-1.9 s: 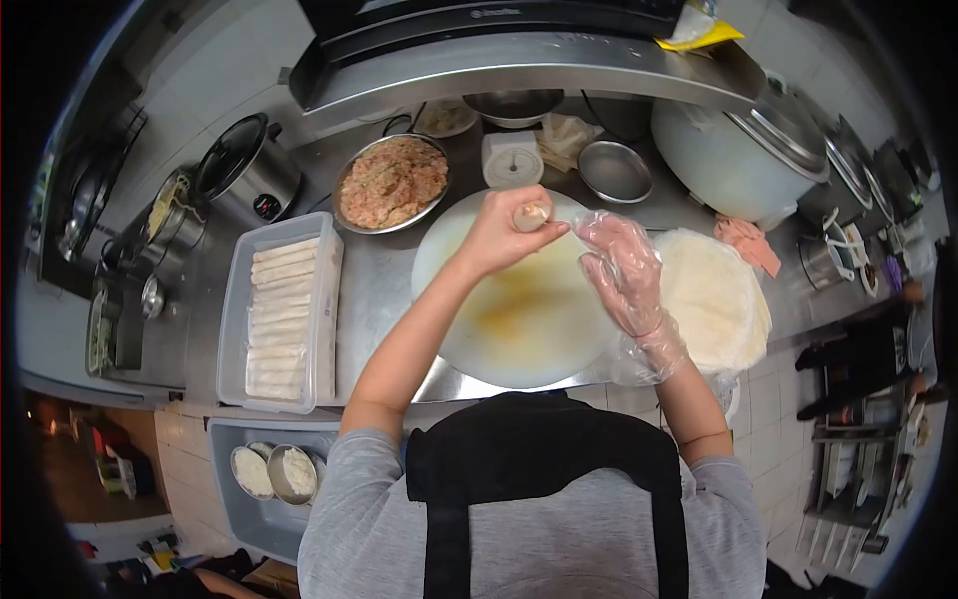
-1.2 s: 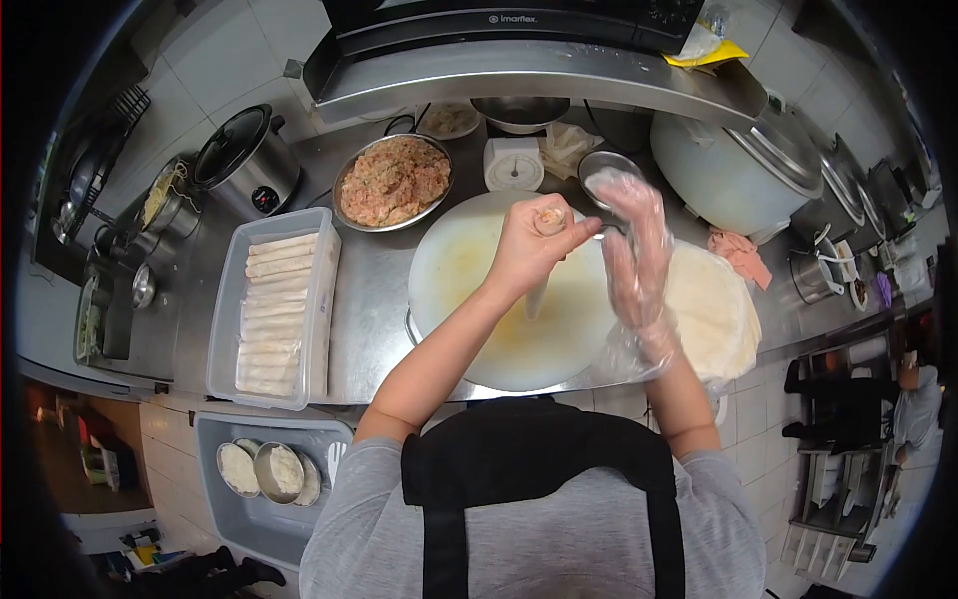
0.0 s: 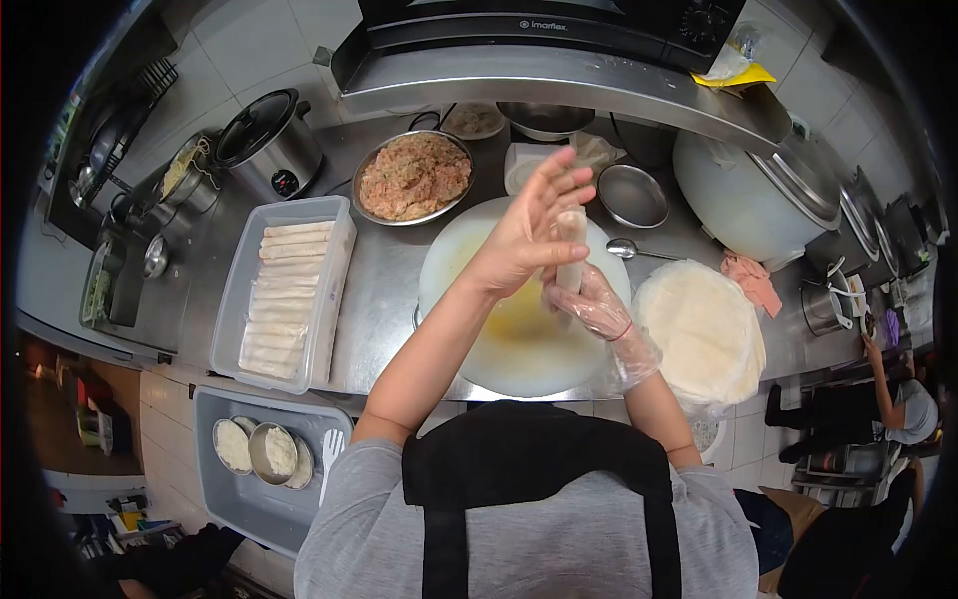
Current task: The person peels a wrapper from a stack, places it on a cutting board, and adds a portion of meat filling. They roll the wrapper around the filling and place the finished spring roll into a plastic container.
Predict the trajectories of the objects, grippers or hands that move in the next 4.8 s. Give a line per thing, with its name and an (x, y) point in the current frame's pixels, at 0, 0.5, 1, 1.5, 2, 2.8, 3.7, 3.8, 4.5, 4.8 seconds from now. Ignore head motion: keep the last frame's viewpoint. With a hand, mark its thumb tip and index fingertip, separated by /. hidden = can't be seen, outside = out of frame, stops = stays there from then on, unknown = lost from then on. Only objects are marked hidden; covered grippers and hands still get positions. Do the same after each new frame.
rolled spring roll: (569, 255) (560, 274) (548, 270) (538, 280) (564, 277) (534, 281) (538, 313) (537, 299) (535, 264) (531, 278)
left hand: (587, 239)/(575, 160) (605, 298)/(578, 293) (594, 265)/(589, 224) (584, 260)/(560, 264) (594, 284)/(590, 284) (514, 201)/(509, 222) (565, 309)/(567, 303) (573, 293)/(570, 284) (563, 252)/(561, 244) (570, 262)/(564, 266)
right hand: (550, 293)/(544, 279) (596, 313)/(584, 264) (586, 265)/(580, 229) (615, 291)/(606, 242) (554, 302)/(568, 268) (575, 279)/(542, 241) (568, 290)/(546, 279) (562, 299)/(542, 282) (544, 286)/(537, 248) (577, 279)/(552, 243)

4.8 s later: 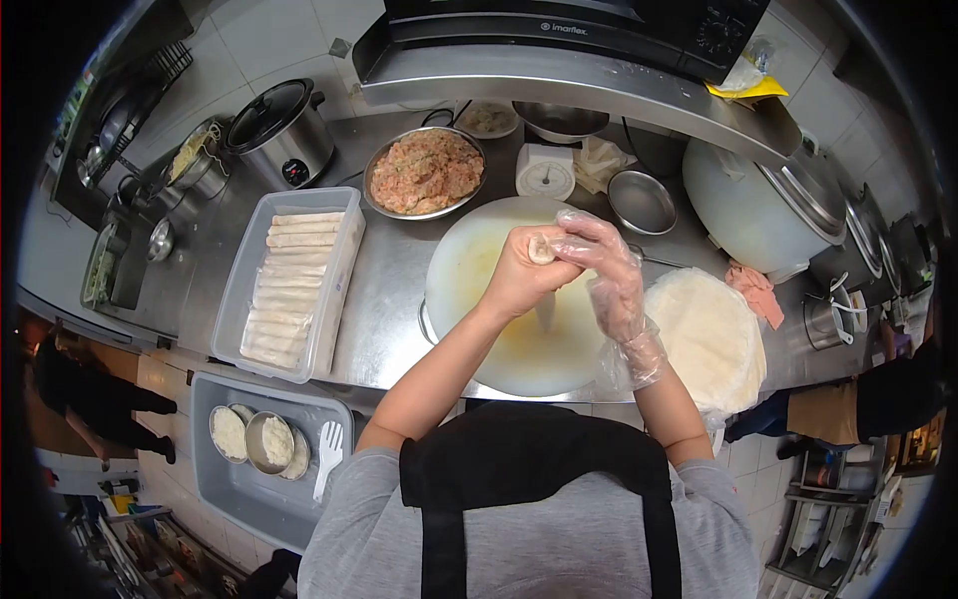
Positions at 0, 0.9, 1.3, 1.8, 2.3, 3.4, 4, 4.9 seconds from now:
rolled spring roll: (543, 276) (529, 285) (541, 267) (501, 294) (371, 343) (278, 361) stops
left hand: (582, 262)/(576, 266) (565, 249)/(555, 255) (558, 262)/(559, 254) (532, 272)/(533, 273) (401, 269)/(403, 264) (262, 347)/(262, 346) (307, 335)/(315, 315) (690, 318)/(688, 320)
right hand: (590, 279)/(566, 243) (575, 267)/(574, 241) (529, 279)/(532, 252) (531, 300)/(503, 276) (356, 311)/(365, 279) (297, 367)/(296, 354) (578, 292)/(586, 269) (724, 333)/(731, 320)

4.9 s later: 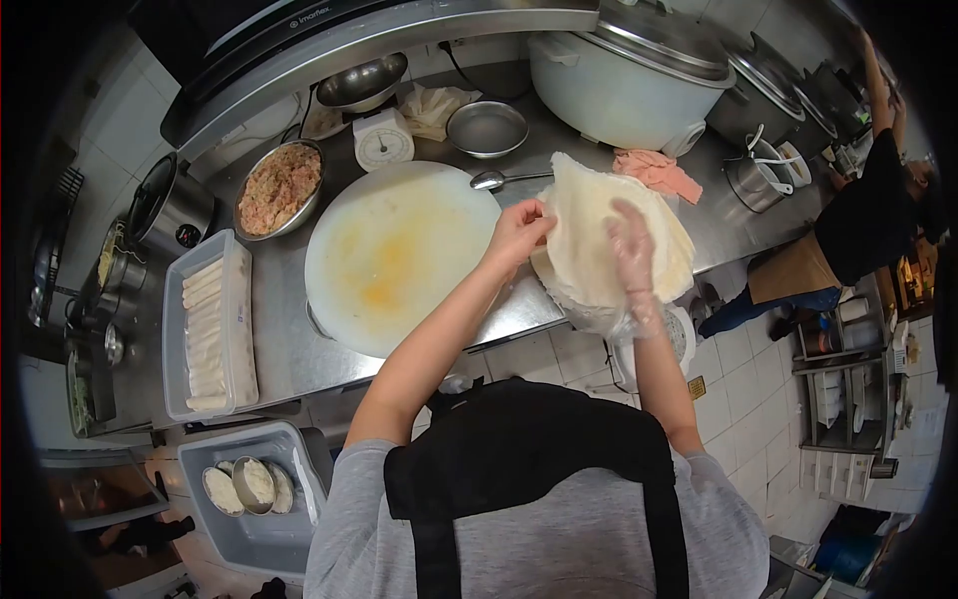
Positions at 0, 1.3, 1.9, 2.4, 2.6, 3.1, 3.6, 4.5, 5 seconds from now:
left hand: (554, 217)/(553, 220) (520, 233)/(543, 240) (550, 274)/(548, 258) (557, 299)/(554, 264) (558, 297)/(553, 264) (545, 224)/(556, 216) (552, 292)/(558, 272) (559, 282)/(564, 263) (557, 280)/(561, 259)
right hand: (608, 219)/(615, 204) (644, 289)/(634, 280) (588, 273)/(584, 257) (582, 307)/(585, 294) (592, 295)/(592, 288) (666, 271)/(666, 272) (584, 292)/(578, 281) (570, 286)/(575, 269) (586, 269)/(585, 260)

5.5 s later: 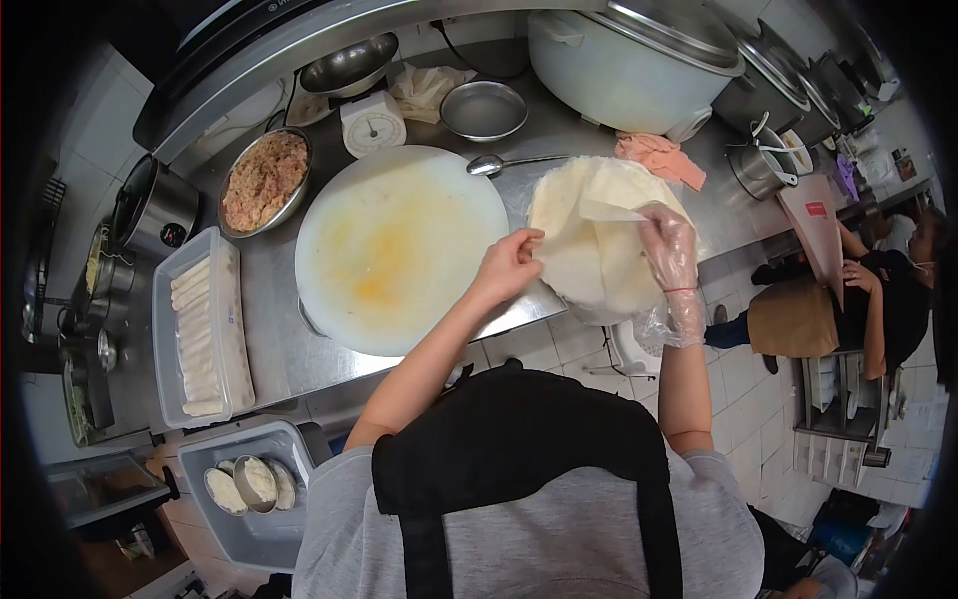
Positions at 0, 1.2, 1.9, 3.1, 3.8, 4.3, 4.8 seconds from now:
thin round spring roll wrapper: (576, 247) (487, 242) (433, 251) (404, 234) (377, 232) (374, 247) (369, 255)
thin round spring roll wrapper: (621, 225) (630, 233) (591, 233) stops
left hand: (544, 263)/(537, 239) (433, 231)/(439, 232) (415, 188)/(412, 196) (351, 253)/(345, 250) (316, 230)/(310, 225) (356, 332)/(351, 312) (335, 337)/(332, 316)
right hand: (644, 220)/(639, 216) (690, 210)/(686, 209) (678, 157)/(706, 139) (461, 232)/(471, 188) (443, 202)/(445, 162) (443, 242)/(446, 206) (433, 211)/(438, 185)

